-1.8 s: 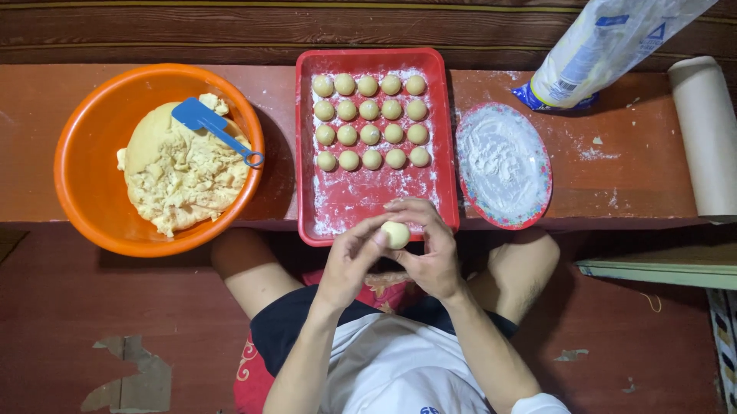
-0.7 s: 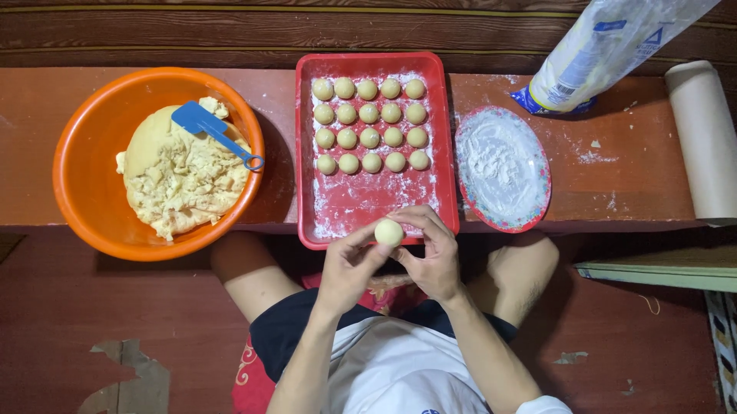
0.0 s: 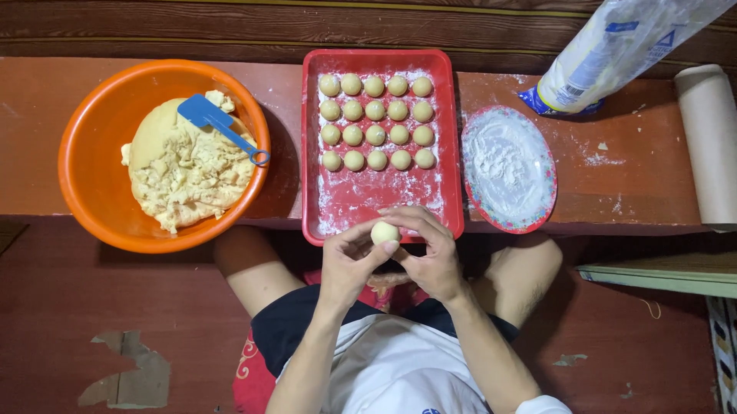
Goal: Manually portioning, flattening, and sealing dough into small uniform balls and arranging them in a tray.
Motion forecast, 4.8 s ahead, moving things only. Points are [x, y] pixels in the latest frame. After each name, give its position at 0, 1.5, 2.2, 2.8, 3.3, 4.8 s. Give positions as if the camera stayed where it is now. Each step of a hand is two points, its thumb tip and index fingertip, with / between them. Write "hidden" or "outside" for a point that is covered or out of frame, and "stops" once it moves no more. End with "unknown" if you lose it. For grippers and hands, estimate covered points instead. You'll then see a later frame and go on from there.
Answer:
round dough ball: [385, 235] [329, 179] [334, 179] [335, 181] [328, 174] [328, 174]
blue plastic spatula: [220, 125] [220, 125] [220, 125] [220, 125] [220, 125] [202, 114]
left hand: [399, 247]/[390, 218] [305, 187]/[306, 183] [305, 188]/[308, 185] [306, 189]/[308, 185] [307, 188]/[310, 186] [190, 206]/[150, 163]
right hand: [380, 242]/[383, 218] [327, 190]/[331, 169] [326, 187]/[342, 176] [331, 193]/[342, 173] [335, 192]/[343, 172] [226, 142]/[206, 123]

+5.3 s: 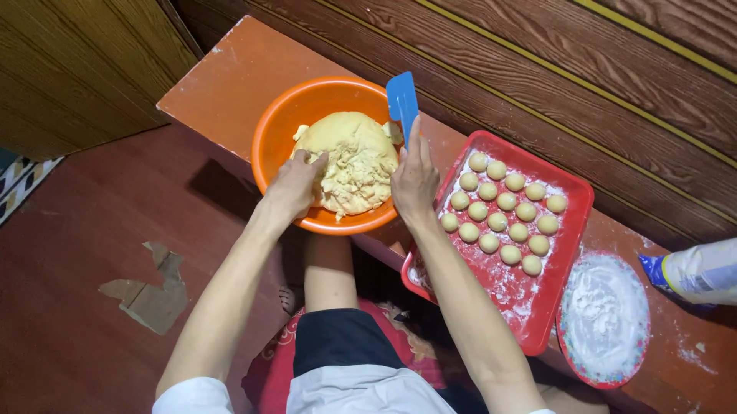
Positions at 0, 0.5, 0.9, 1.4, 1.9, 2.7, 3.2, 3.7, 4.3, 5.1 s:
blue plastic spatula: [407, 115] [367, 144] [365, 145] [356, 169] [351, 183] [330, 195] [375, 161] [383, 145] stops
small piece of dough: hidden hidden hidden hidden [323, 166] [315, 153] [314, 157] [323, 162] [328, 179] [304, 160]
left hand: [316, 197]/[325, 159] [328, 204]/[325, 156] [320, 180]/[326, 165] [322, 169]/[326, 161] [323, 168]/[327, 159] [322, 157]/[316, 138] [332, 159]/[314, 159] [338, 165]/[316, 179] [339, 183]/[336, 171] [321, 155]/[310, 152]
right hand: [406, 152]/[417, 118] [389, 170]/[368, 146] [380, 165]/[369, 151] [365, 188]/[357, 175] [357, 208]/[351, 190] [333, 216]/[325, 204] [383, 184]/[382, 161] [379, 171]/[384, 145] [336, 188]/[330, 177] [359, 168]/[359, 161]

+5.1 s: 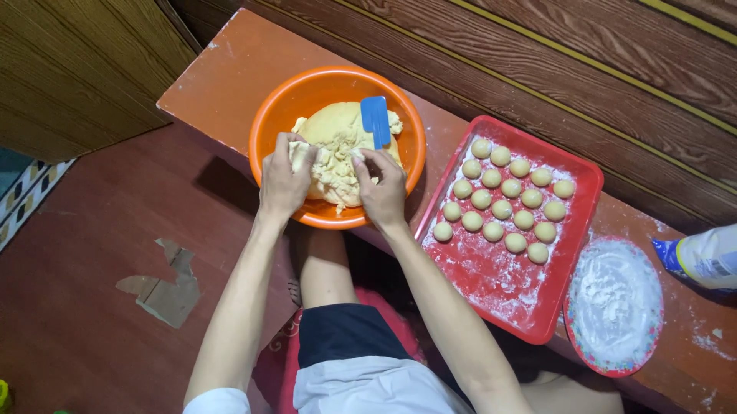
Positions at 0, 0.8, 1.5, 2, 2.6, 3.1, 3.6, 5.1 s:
small piece of dough: [299, 154] [302, 161] [307, 157] [399, 221] [559, 330] hidden hidden [418, 248]
left hand: [316, 148]/[305, 146] [321, 159]/[307, 153] [315, 152]/[326, 112] [455, 205]/[487, 161] [548, 349]/[576, 269] [489, 272]/[532, 266] [469, 274]/[494, 260] [446, 239]/[445, 242]
right hand: [355, 160]/[355, 153] [357, 167]/[349, 160] [380, 195]/[380, 179] [502, 279]/[518, 220] [640, 299]/[646, 234] [497, 251]/[583, 239] [511, 253]/[538, 221] [508, 279]/[501, 274]

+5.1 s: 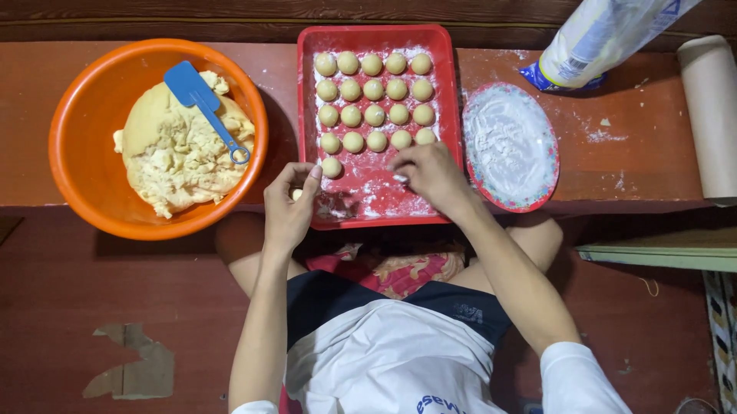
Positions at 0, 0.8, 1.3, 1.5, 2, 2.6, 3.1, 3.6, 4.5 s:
small piece of dough: [298, 194] [371, 168] [398, 176] [391, 176] [409, 168] [376, 178] [392, 168] [398, 162] [404, 168]
left hand: [318, 171]/[321, 174] [387, 175]/[363, 146] [382, 173]/[393, 160] [358, 145]/[378, 129] [343, 129]/[343, 100] [349, 140]/[361, 109] [391, 172]/[391, 153] [407, 183]/[397, 143] [399, 186]/[390, 151]
right hand: [397, 172]/[389, 171] [414, 176]/[404, 159] [392, 187]/[397, 157] [391, 180]/[395, 164] [408, 139]/[396, 113] [382, 178]/[380, 167] [400, 171]/[404, 157] [389, 174]/[409, 140] [402, 170]/[397, 158]

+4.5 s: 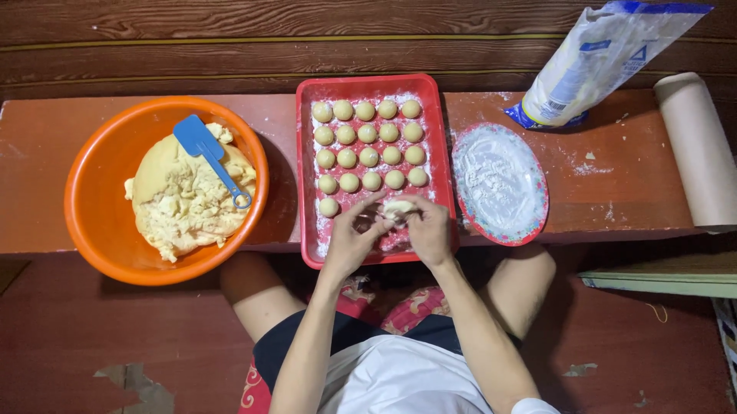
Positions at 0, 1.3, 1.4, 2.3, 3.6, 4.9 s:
small piece of dough: [398, 209] [412, 207] [412, 206] [416, 208] [421, 196] [418, 209]
left hand: [394, 227]/[384, 194] [374, 209]/[373, 197] [374, 209]/[373, 197] [375, 211]/[377, 199] [379, 212]/[379, 200] [340, 201]/[358, 196]
right hand: [397, 211]/[392, 199] [406, 205]/[401, 195] [406, 204]/[401, 196] [420, 195]/[414, 191] [414, 200]/[412, 180] [417, 199]/[408, 193]

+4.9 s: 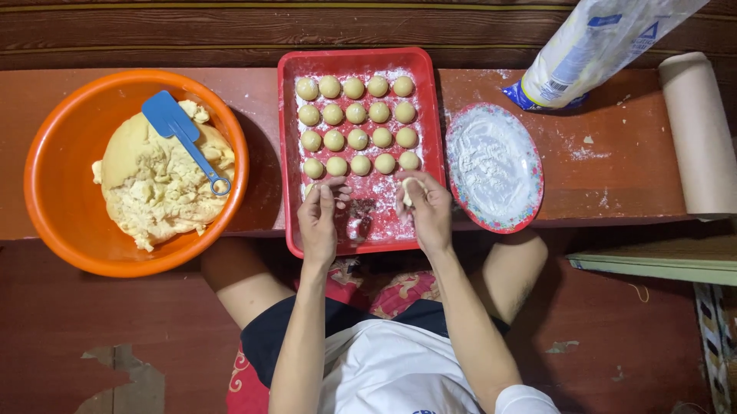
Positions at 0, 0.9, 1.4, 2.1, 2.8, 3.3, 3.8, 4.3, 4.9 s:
small piece of dough: [409, 191] [411, 167] [429, 177] [424, 167] [412, 180] [422, 186] [415, 199] [399, 196] hidden
left hand: [325, 185]/[344, 179] [384, 218]/[384, 208] [394, 236]/[390, 215] [388, 225]/[389, 203] [383, 216]/[382, 197] [378, 205]/[377, 191] [385, 206]/[378, 186] [393, 196]/[386, 143] [335, 171]/[344, 122]
right hand: [408, 181]/[398, 174] [416, 175]/[413, 160] [412, 172]/[419, 173] [406, 183]/[442, 145] [394, 178]/[399, 169] [408, 181]/[409, 158] [409, 184]/[431, 149] [385, 160]/[427, 103] [387, 197]/[379, 137]

